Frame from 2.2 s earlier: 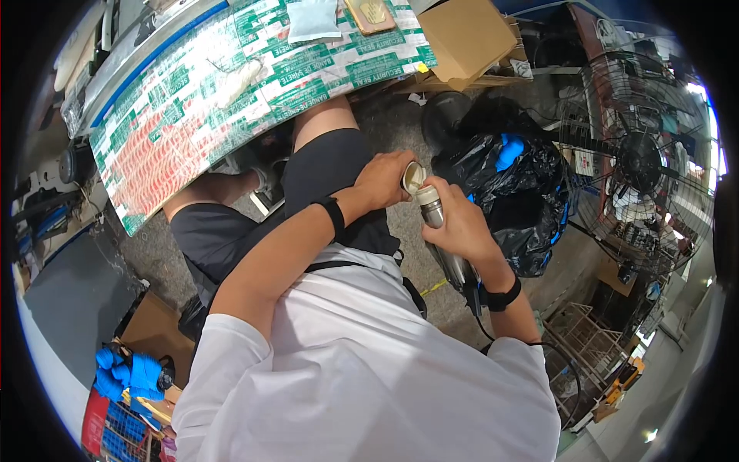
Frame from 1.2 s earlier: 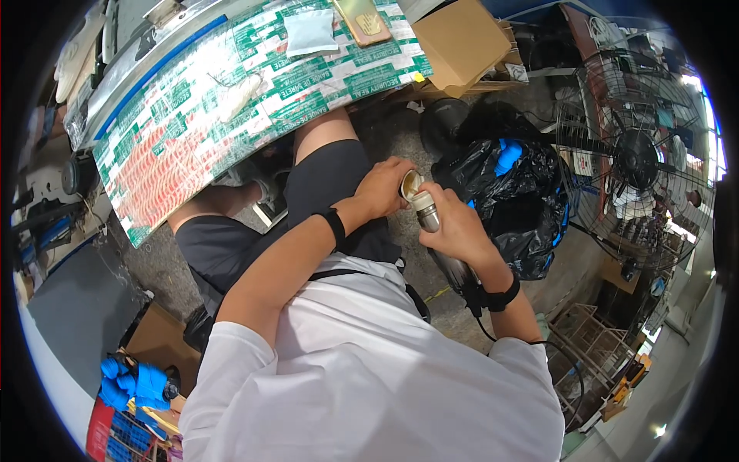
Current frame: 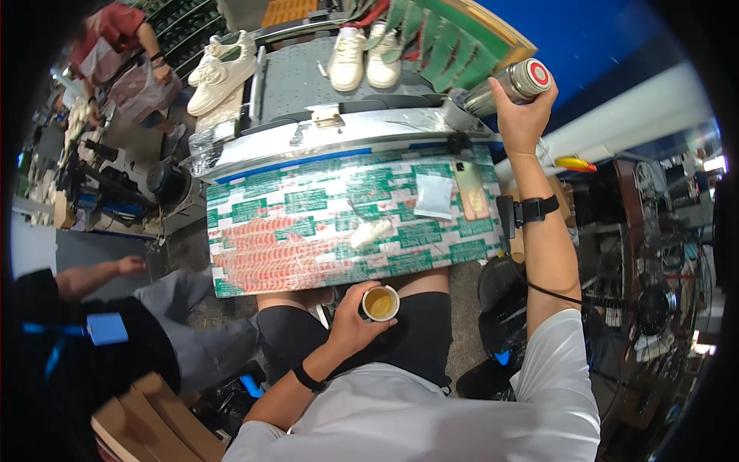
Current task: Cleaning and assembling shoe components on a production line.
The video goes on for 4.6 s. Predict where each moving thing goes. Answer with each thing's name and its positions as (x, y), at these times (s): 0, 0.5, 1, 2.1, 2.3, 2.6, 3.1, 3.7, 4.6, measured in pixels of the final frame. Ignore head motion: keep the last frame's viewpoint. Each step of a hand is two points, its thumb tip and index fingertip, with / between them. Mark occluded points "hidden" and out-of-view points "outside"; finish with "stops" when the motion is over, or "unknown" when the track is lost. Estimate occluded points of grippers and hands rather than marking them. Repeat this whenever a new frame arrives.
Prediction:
steel thermos flask: (505, 90) (473, 91) stops
steel thermos cup lid: (380, 304) (370, 291) (335, 295) (295, 454) outside outside outside hidden outside
left hand: (392, 321)/(377, 286) (385, 308)/(366, 271) (357, 312)/(326, 274) (344, 458)/(241, 433) (295, 461)/outside outside outside unknown
right hand: (488, 79)/(534, 68) (474, 82)/(503, 73) (368, 312)/(363, 298) stops

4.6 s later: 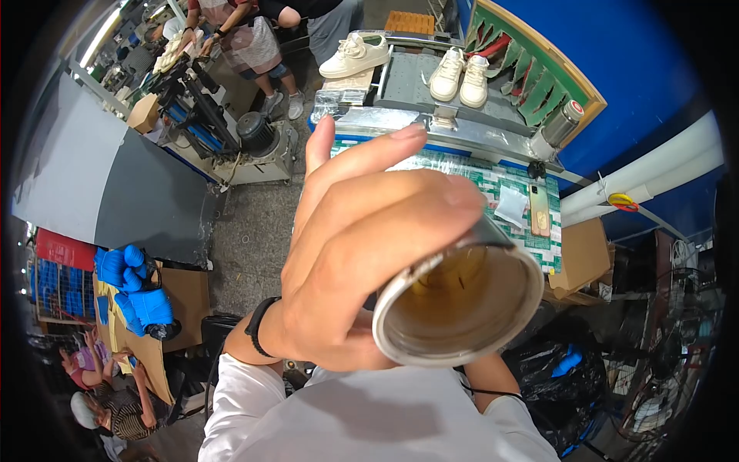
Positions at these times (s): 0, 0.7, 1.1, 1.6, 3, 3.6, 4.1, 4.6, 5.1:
steel thermos cup lid: (457, 295) (442, 450) outside hidden (530, 301) (560, 288) (577, 114) (570, 116) (578, 118)
left hand: (466, 300)/(451, 203) outside/(416, 461) unknown
right hand: (416, 300)/(422, 290) (413, 298)/(417, 286) (414, 296)/(419, 284) (413, 296)/(418, 284) (509, 302)/(539, 290) (545, 289)/(560, 282) (581, 127)/(586, 98) (568, 109)/(574, 94) (568, 112)/(581, 99)

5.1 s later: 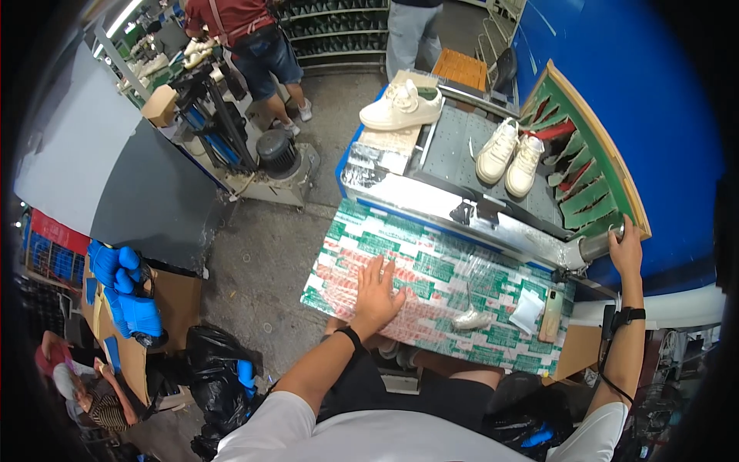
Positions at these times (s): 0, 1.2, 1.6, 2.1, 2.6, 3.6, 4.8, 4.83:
lace hook tool with white wrapped handle: (471, 319) (471, 319) (471, 319) (471, 319) (463, 317) (406, 342) (424, 363) (427, 371)
white sneaker: (498, 151) (493, 157) (494, 159) (422, 279) (407, 303) (405, 299) (401, 304) (400, 304)
left hand: (401, 291)/(390, 264) (395, 305)/(384, 274) (397, 309)/(387, 278) (385, 278)/(379, 261) (389, 293)/(391, 282) (392, 293)/(389, 292) (415, 286)/(415, 249) (413, 286)/(414, 249)
right hand: (610, 227)/(626, 214) (488, 148)/(512, 153) (497, 144)/(507, 149) (420, 279)/(445, 259) (451, 316)/(467, 293) (397, 342)/(413, 303) (413, 360)/(430, 324) (416, 370)/(434, 333)

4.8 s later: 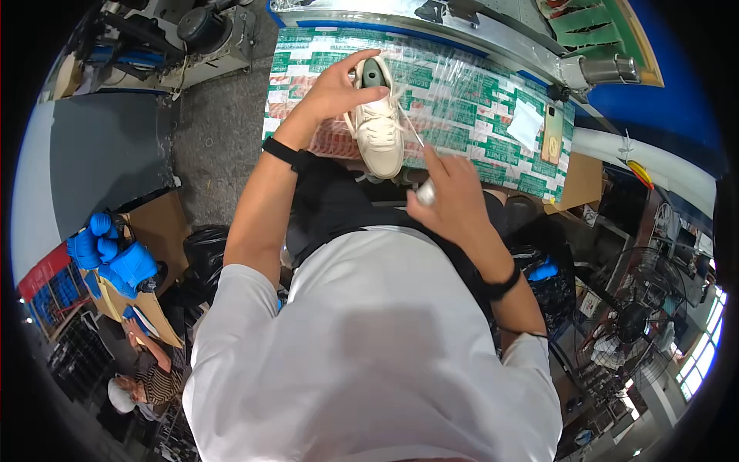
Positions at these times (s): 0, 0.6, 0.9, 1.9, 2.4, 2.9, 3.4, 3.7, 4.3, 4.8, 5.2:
lace hook tool with white wrapped handle: (426, 193) (415, 169) (422, 200) (384, 173) (450, 147) (444, 121) (444, 119) (445, 118) (447, 119) (443, 119) (446, 142)
white sneaker: (378, 118) (380, 119) (383, 119) (385, 111) (360, 117) (324, 23) outside outside stops
white sneaker: outside outside outside outside outside outside outside outside outside (390, 117) (388, 108)
left hand: (389, 94)/(381, 55) (397, 95)/(386, 53) (399, 95)/(389, 53) (402, 95)/(390, 53) (332, 100)/(321, 81) (331, 32)/outside outside outside outside (393, 134)/(369, 100) (295, 75)/(306, 75)
right hand: (413, 194)/(425, 146) (398, 172)/(413, 126) (410, 203)/(420, 151) (367, 184)/(377, 139) (427, 148)/(449, 114) (430, 121)/(456, 92) (427, 126)/(453, 96) (426, 126)/(452, 96) (423, 124)/(448, 95) (428, 118)/(453, 90) (425, 140)/(446, 113)

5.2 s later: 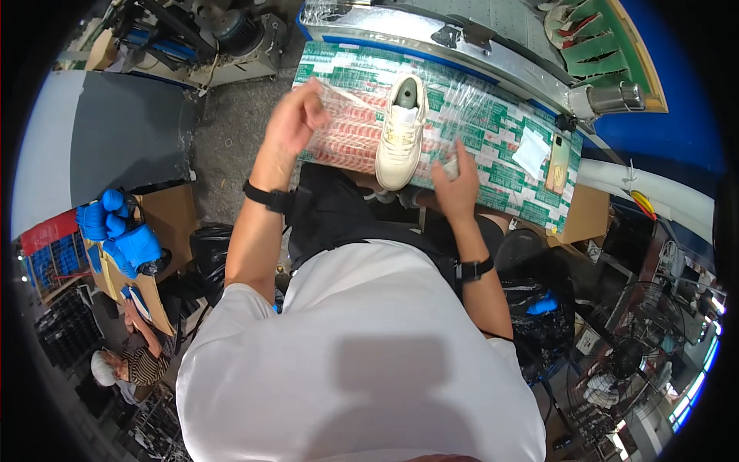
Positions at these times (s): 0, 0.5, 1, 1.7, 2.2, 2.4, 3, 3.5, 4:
lace hook tool with white wrapped handle: (450, 167) (406, 175) (415, 179) (421, 189) (396, 185) (391, 177) (409, 205) (425, 179) (460, 147)
white sneaker: (401, 132) (404, 135) (403, 138) (402, 140) (402, 138) (403, 139) (401, 138) (389, 137) (361, 93)
left hand: (318, 90)/(328, 91) (409, 118)/(418, 92) (419, 123)/(425, 92) (419, 122)/(421, 93) (422, 123)/(423, 92) (420, 124)/(422, 93) (419, 122)/(421, 92) (380, 114)/(370, 83) (366, 93)/(352, 71)
right hand: (432, 165)/(455, 140) (391, 174)/(404, 139) (403, 180)/(421, 139) (408, 189)/(425, 148) (389, 188)/(405, 145) (377, 187)/(396, 147) (394, 206)/(407, 161) (411, 179)/(432, 139) (452, 148)/(470, 128)

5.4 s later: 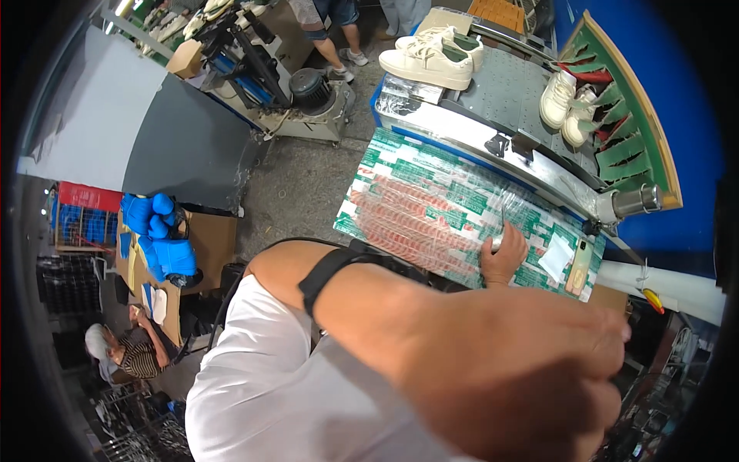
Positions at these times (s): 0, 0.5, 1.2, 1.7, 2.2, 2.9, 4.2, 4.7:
lace hook tool with white wrapped handle: (497, 241) (499, 243) (499, 243) (499, 243) (499, 243) (499, 243) (485, 253) hidden
white sneaker: (558, 98) (558, 98) (537, 97) (477, 172) (435, 207) stops
white sneaker: (578, 118) (578, 118) (578, 118) (578, 118) (578, 118) (572, 120) (469, 209) (469, 209)
left hand: (551, 409)/(556, 392) (401, 176)/(395, 154) (404, 186)/(398, 159) (403, 180)/(398, 155) (397, 178)/(397, 158) (399, 181)/(399, 160) (447, 205)/(420, 159) (453, 212)/(422, 172)
right hand: (485, 237)/(502, 219) (534, 163)/(551, 151) (537, 83)/(559, 83) (479, 169)/(498, 143) (552, 124)/(576, 117) (580, 117)/(575, 118) (481, 243)/(492, 219) (480, 256)/(491, 236)

